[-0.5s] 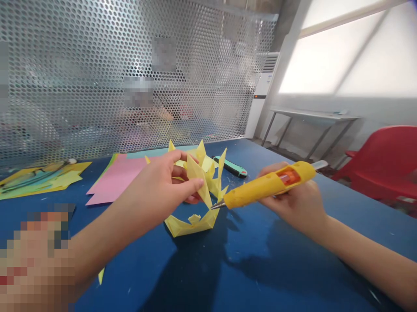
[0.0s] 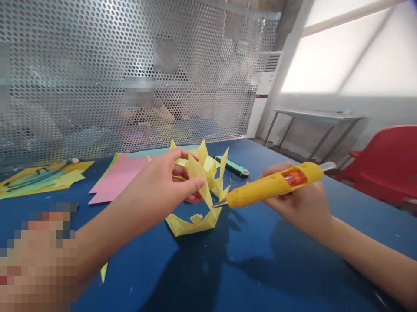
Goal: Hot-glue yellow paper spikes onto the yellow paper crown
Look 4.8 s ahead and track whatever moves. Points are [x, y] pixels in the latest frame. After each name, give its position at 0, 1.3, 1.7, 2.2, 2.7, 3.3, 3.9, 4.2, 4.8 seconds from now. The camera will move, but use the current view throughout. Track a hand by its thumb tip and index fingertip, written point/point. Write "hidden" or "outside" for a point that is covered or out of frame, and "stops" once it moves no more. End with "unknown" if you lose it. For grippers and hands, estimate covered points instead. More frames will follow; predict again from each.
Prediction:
yellow hot glue gun: [281, 183] [279, 186] [281, 184] [280, 183] [282, 182] [284, 185] [283, 183] [286, 181] [292, 184]
yellow paper spike: [199, 180] [201, 180] [204, 181] [203, 180] [205, 182] [205, 183] [209, 187] stops
left hand: [210, 180]/[201, 163] [210, 179]/[205, 164] [212, 182]/[207, 165] [212, 179]/[207, 165] [212, 181]/[209, 166] [211, 181]/[208, 166] [217, 184]/[212, 168] [217, 186]/[213, 170] [216, 186]/[209, 170]

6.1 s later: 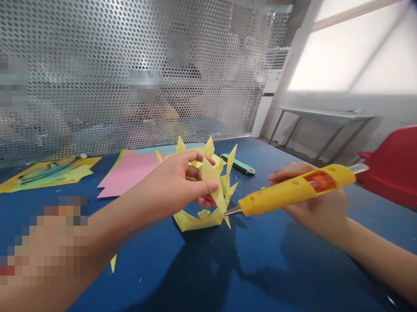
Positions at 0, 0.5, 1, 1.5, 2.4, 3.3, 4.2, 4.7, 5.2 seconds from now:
yellow hot glue gun: [303, 187] [305, 188] [304, 188] [306, 193] [307, 187] [311, 193] [337, 165] [275, 173] [279, 186]
yellow paper spike: [214, 186] [214, 187] [213, 187] [215, 188] [217, 191] [215, 189] [212, 180] [208, 169] hidden
left hand: [222, 184]/[218, 168] [222, 186]/[218, 168] [220, 185]/[218, 168] [221, 188]/[219, 170] [223, 191]/[222, 173] [222, 188]/[218, 171] [220, 175]/[215, 161] [214, 169]/[209, 159] unknown
right hand: [267, 186]/[271, 185] [270, 187]/[273, 184] [269, 187]/[272, 184] [270, 190]/[271, 186] [270, 186]/[272, 180] [275, 189]/[272, 182] [291, 162]/[302, 158] [268, 175]/[288, 188] [244, 196]/[240, 194]

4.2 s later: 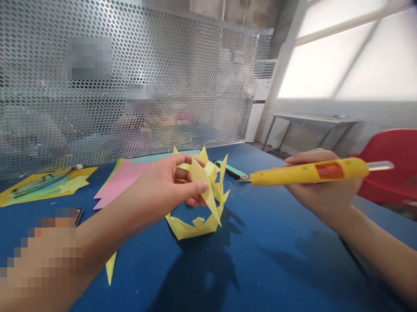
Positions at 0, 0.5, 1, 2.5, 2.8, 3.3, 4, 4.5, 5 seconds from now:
yellow hot glue gun: [314, 172] [266, 179] [270, 192] stops
yellow paper crown: [197, 205] [197, 205] [197, 205] [188, 191] stops
yellow paper spike: [205, 189] [201, 179] hidden [223, 197] [224, 198] [226, 198] stops
right hand: [277, 170]/[285, 166] [260, 181]/[279, 193] [235, 203]/[231, 201] [225, 215]/[223, 217] [225, 214]/[223, 216] [225, 216]/[223, 218] [225, 216]/[222, 217] [225, 217]/[223, 220] [226, 216]/[225, 216]

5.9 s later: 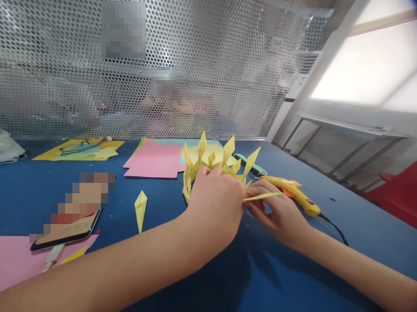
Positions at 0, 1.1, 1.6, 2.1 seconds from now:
yellow paper crown: [214, 174] [220, 191] stops
yellow paper spike: [262, 197] [270, 193] [255, 182] [262, 188]
yellow paper spike: [141, 209] [141, 209] [143, 202] [138, 195]
left hand: [236, 201]/[235, 206] [152, 262]/[149, 226] [147, 244]/[145, 221] [148, 241]/[145, 214]
right hand: [247, 200]/[243, 203] [257, 197]/[253, 204] [250, 196]/[246, 196] [251, 197]/[248, 204]

